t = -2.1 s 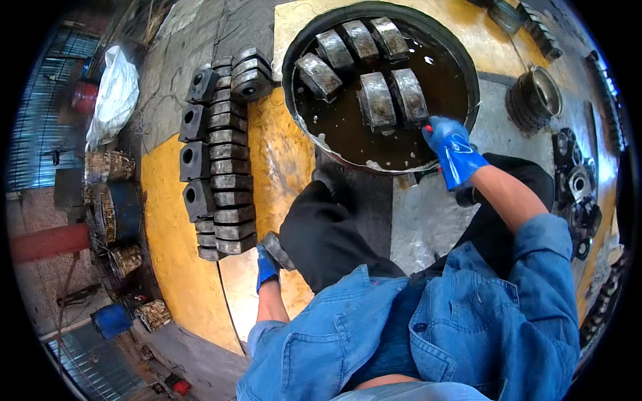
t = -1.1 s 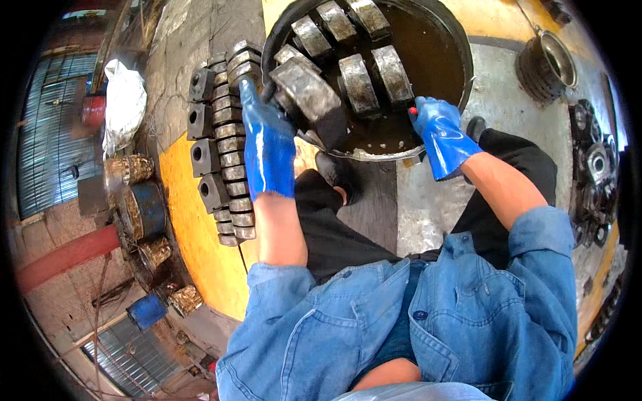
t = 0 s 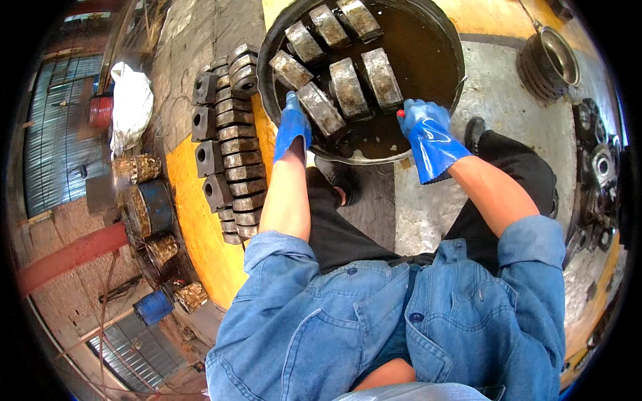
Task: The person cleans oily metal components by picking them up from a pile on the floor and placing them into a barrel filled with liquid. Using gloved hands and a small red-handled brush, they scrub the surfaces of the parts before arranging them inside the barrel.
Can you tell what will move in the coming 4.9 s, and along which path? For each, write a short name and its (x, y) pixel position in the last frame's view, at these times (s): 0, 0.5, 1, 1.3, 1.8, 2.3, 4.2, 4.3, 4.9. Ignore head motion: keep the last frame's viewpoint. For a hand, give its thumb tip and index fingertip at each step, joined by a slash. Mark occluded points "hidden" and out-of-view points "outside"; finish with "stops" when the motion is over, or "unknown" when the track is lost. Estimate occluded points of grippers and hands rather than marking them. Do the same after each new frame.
small red-handled brush: (401, 114) (414, 111) (434, 92) (455, 87) (473, 90) (456, 86) (391, 117) (388, 118) (381, 121)
curved metal block with bore: (249, 231) (249, 231) (249, 231) (249, 231) (254, 229) (296, 246) (349, 13) (367, 8) (411, 7)
left hand: (290, 93)/(309, 96) (243, 87)/(262, 79) (221, 187)/(230, 183) (254, 223)/(259, 231) (249, 227)/(260, 230) (294, 244)/(304, 242) outside outside (397, 14)/(398, 6)
right hand: (405, 114)/(413, 111) (410, 108)/(419, 105) (422, 97)/(431, 91) (441, 94)/(449, 86) (462, 97)/(465, 89) (447, 94)/(448, 87) (399, 122)/(399, 119) (400, 121)/(400, 119) (393, 125)/(393, 122)

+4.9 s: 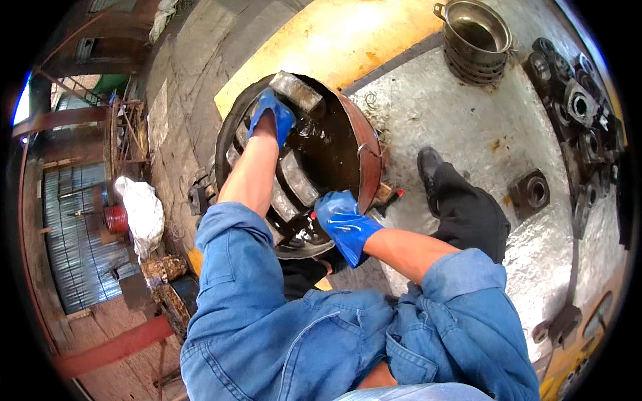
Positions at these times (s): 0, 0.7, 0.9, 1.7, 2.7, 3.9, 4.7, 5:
small red-handled brush: (314, 215) (320, 209) (328, 196) (357, 172) (348, 187) (323, 205) (309, 217) (311, 219)
curved metal block with bore: (297, 93) (281, 107) stops
curved metal block with bore: hidden hidden hidden (273, 306) (311, 308) (205, 263) (318, 136) (327, 126)
left hand: (291, 106)/(291, 95) (197, 140)/(218, 127) (180, 233)/(182, 218) (266, 308)/(276, 306) (302, 308)/(310, 301) (167, 274)/(184, 258) (289, 134)/(303, 139) (299, 123)/(317, 132)
right hand: (325, 214)/(326, 210) (329, 208)/(331, 207) (326, 199)/(333, 191) (353, 181)/(354, 173) (341, 195)/(349, 186) (325, 206)/(332, 200) (320, 215)/(320, 211) (321, 219)/(318, 214)

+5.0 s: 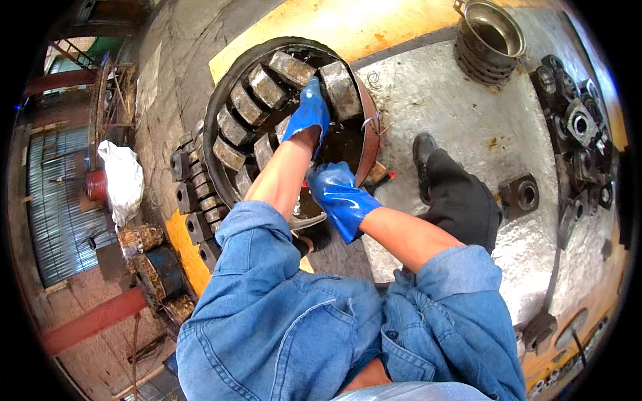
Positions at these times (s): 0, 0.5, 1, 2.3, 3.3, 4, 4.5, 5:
small red-handled brush: (306, 185) (309, 179) (320, 171) (325, 173) (297, 202) (295, 191) (292, 187) (289, 182)
curved metal block with bore: (247, 180) (247, 180) (251, 180) hidden (270, 188) (249, 186) (247, 187) (253, 190)
left hand: (313, 82)/(327, 96) (276, 82)/(299, 80) (258, 170)/(235, 176) (279, 183)/(267, 165) (258, 166)/(244, 166) (280, 180)/(273, 179) (275, 171)/(270, 172) (229, 177)/(220, 180)
right hand: (317, 186)/(315, 181) (321, 185)/(321, 177) (322, 175)/(328, 167) (322, 178)/(333, 172) (295, 211)/(302, 204) (295, 204)/(297, 196) (291, 196)/(292, 188) (286, 196)/(291, 188)

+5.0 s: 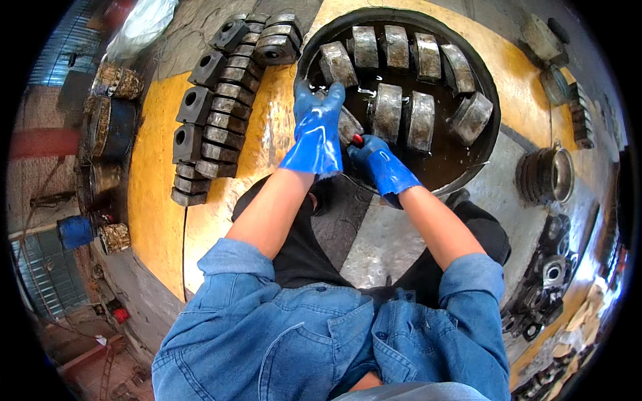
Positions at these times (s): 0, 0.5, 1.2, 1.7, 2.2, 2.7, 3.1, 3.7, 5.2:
small red-handled brush: (357, 139) (359, 140) (340, 132) (341, 134) (398, 158) (398, 163) (398, 169) (409, 178) (415, 171)
curved metal block with bore: (341, 120) (338, 120) (329, 107) (334, 99) (326, 96) stops
curved metal block with bore: (386, 113) (386, 113) (386, 113) (386, 113) (386, 113) (387, 106) (381, 95) stops
curved metal block with bore: (420, 121) (420, 121) (420, 121) (420, 121) (420, 121) (420, 121) (420, 121) (432, 118) (440, 111)
left hand: (339, 88)/(311, 81) (322, 105)/(333, 99) (317, 90)/(325, 90) (342, 78)/(334, 76) (382, 143)/(375, 131) (403, 130)/(391, 112) (393, 118)/(395, 116) (419, 132)/(415, 127) (413, 116)/(419, 113)
right hand: (346, 149)/(351, 146) (350, 153)/(352, 152) (331, 142)/(331, 141) (330, 144)/(333, 142) (395, 168)/(398, 160) (401, 168)/(403, 164) (409, 176)/(407, 170) (421, 187)/(418, 178) (418, 176)/(422, 172)

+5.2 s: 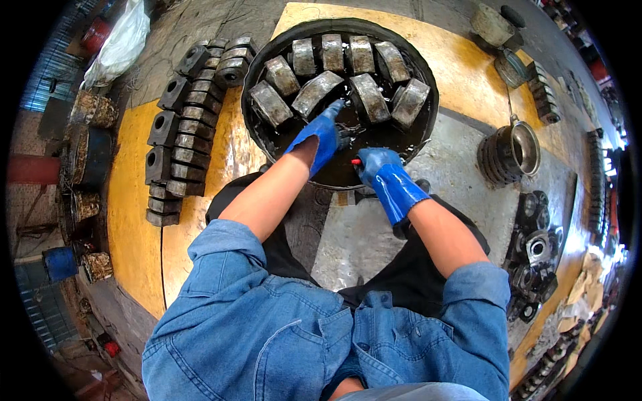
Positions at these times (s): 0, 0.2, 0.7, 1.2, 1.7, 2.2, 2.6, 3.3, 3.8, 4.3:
small red-handled brush: (356, 162) (350, 163) (350, 164) (354, 171) (350, 160) (349, 161) (354, 164) (354, 162) (359, 152) (386, 154)
curved metal block with bore: (369, 98) (369, 98) (358, 92) (367, 87) stops
left hand: (344, 109)/(352, 107) (316, 106)/(329, 108) (376, 111)/(377, 119) (374, 108)/(381, 109) (338, 104)/(358, 113) (302, 127)/(308, 104) (316, 100)/(312, 101) (313, 88)/(314, 102) (241, 94)/(232, 83) (167, 186)/(175, 191)
right hand: (360, 166)/(364, 163) (353, 166)/(358, 162) (353, 166)/(357, 162) (357, 171)/(359, 163) (355, 164)/(359, 161) (352, 164)/(357, 160) (356, 164)/(358, 159) (355, 163)/(358, 159) (358, 155)/(359, 149) (378, 155)/(378, 146)

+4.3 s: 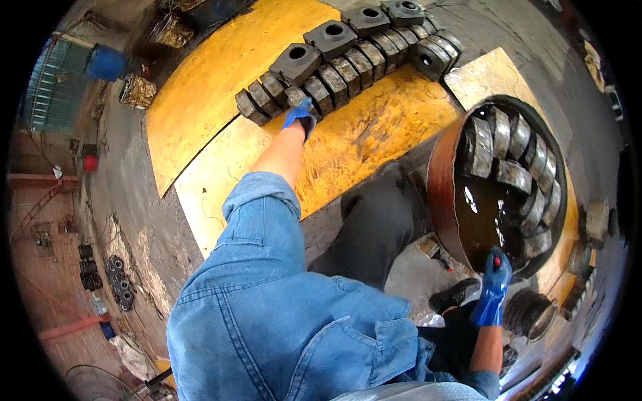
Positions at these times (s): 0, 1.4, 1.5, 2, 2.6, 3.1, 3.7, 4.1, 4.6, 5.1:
small red-handled brush: (496, 261) (488, 267) (483, 260) (477, 247) (484, 249) (483, 255) (484, 253) (478, 236) (486, 235) (496, 260)
curved metal block with bore: (301, 103) (303, 177) (298, 170) (315, 121) (470, 140) (482, 232) (478, 223) (477, 202) (474, 185) (482, 201)
left hand: (309, 95)/(307, 105) (298, 158)/(312, 163) (314, 150)/(326, 156) (360, 122)/(365, 133) (521, 154)/(511, 159) (527, 228)/(508, 234) (511, 215)/(496, 221) (509, 209)/(509, 217) (481, 225)/(494, 188) (483, 234)/(493, 198)
right hand: (491, 256)/(495, 249) (486, 265)/(490, 256) (481, 262)/(483, 256) (475, 253)/(478, 251) (481, 254)/(483, 249) (482, 255)/(488, 250) (483, 255)/(487, 251) (478, 244)/(480, 240) (481, 241)/(482, 242) (493, 256)/(497, 246)

